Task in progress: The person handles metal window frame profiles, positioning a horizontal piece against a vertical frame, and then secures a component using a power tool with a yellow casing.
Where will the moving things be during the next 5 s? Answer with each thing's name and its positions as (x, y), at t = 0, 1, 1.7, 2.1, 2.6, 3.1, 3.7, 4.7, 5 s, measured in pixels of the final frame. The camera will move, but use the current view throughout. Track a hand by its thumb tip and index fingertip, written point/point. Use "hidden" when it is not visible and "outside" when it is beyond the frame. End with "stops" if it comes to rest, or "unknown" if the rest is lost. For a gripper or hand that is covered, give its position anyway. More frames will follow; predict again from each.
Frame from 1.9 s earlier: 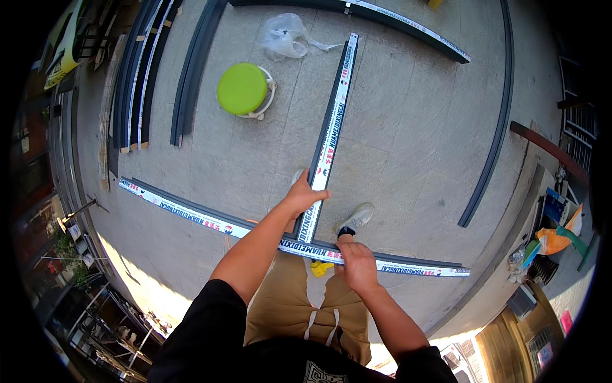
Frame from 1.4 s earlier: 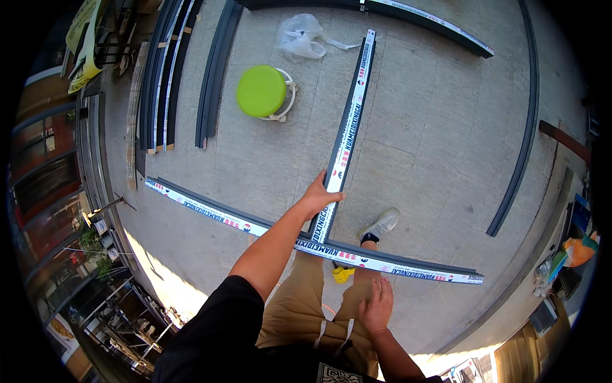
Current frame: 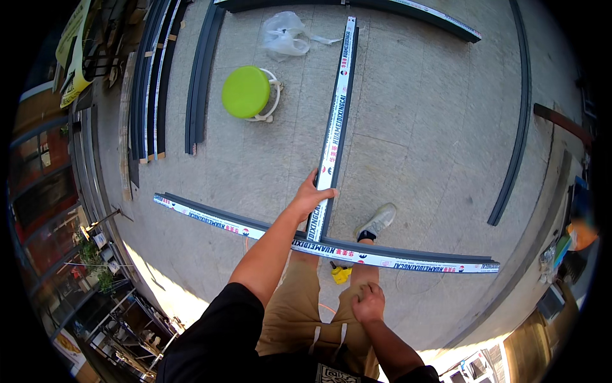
T-shaped dark metal window frame assembly with white printed film: (327, 172) (326, 147) (324, 143) (314, 135) (313, 134) (315, 132) (288, 90) stops
left hand: (336, 189)/(324, 169) (332, 165)/(317, 144) (325, 167)/(315, 154) (315, 158)/(308, 148) (311, 157)/(306, 145) (314, 164)/(300, 147) (318, 246)/(319, 238) (252, 170)/(254, 163) (239, 137)/(240, 129)
right hand: (357, 294)/(363, 285) (354, 318)/(363, 306) (359, 331)/(366, 322) (353, 335)/(361, 328) unknown

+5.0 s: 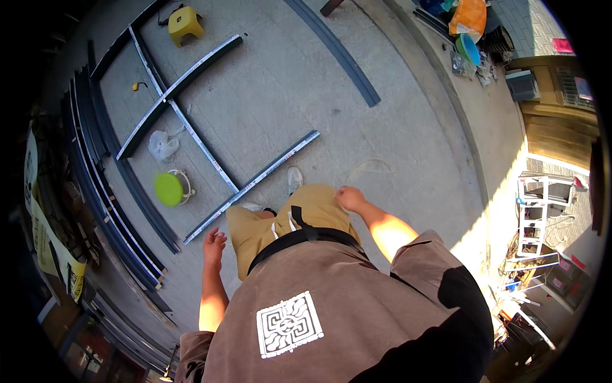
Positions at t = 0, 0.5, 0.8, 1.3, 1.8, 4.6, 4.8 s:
left hand: (221, 233)/(218, 227) (242, 233)/(239, 228) (252, 215)/(250, 209) (212, 175)/(211, 170) (249, 228)/(250, 224) (308, 135)/(307, 135) (310, 130)/(308, 131)
right hand: (337, 193)/(340, 192) (363, 186)/(366, 188) (379, 192)/(380, 194) (365, 156)/(365, 159) (369, 120)/(372, 124) unknown

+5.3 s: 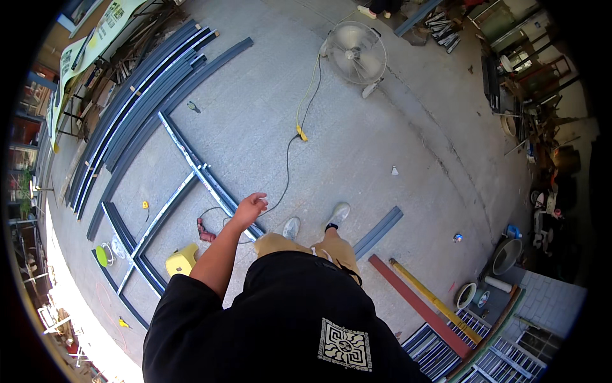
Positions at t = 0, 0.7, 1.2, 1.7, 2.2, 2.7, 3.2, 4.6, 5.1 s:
left hand: (262, 202)/(264, 196) (262, 209)/(263, 208) (279, 163)/(276, 161) (325, 213)/(320, 215) (355, 204)/(351, 206) (345, 215)/(341, 216) (348, 194)/(343, 196) (364, 209)/(359, 211) (359, 194)/(352, 200)
right hand: (354, 313)/(351, 316) (397, 200)/(396, 200) (404, 217)/(402, 223) (418, 88)/(419, 91) (349, 87)/(344, 87) (392, 96)/(389, 94) (342, 84)/(343, 85) (361, 92)/(363, 93) (356, 94)/(359, 94)

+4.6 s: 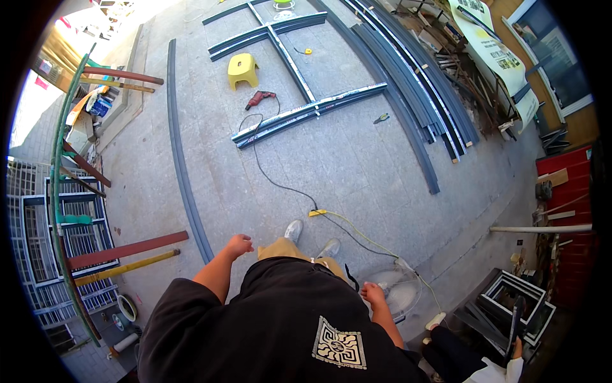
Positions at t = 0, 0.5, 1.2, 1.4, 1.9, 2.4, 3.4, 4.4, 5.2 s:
left hand: (251, 241)/(250, 237) (267, 242)/(264, 235) (264, 241)/(264, 232) (264, 239)/(264, 231) (261, 243)/(260, 234) (259, 243)/(261, 232) (264, 239)/(264, 233) (343, 264)/(347, 261) (363, 257)/(362, 266)
right hand: (364, 281)/(362, 283) (365, 275)/(363, 278) (365, 276)/(364, 279) (365, 274)/(363, 277) (363, 278)/(362, 281) (361, 277)/(359, 280) (363, 276)/(361, 279) (327, 282)/(319, 261) (333, 311)/(316, 279)

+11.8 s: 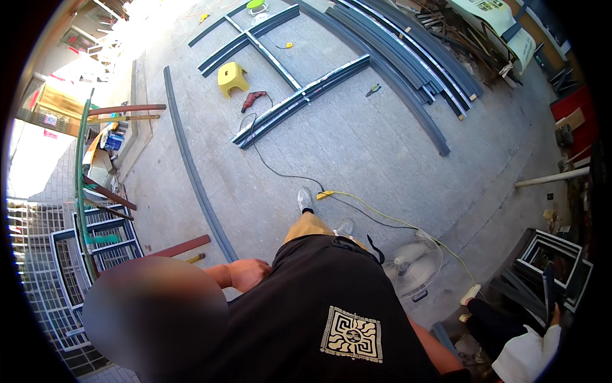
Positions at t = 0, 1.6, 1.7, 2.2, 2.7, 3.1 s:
left hand: (261, 291)/(266, 282) (264, 293)/(267, 283) (264, 293)/(267, 283) (256, 293)/(261, 284) (234, 257)/(242, 252) (266, 191)/(274, 186)

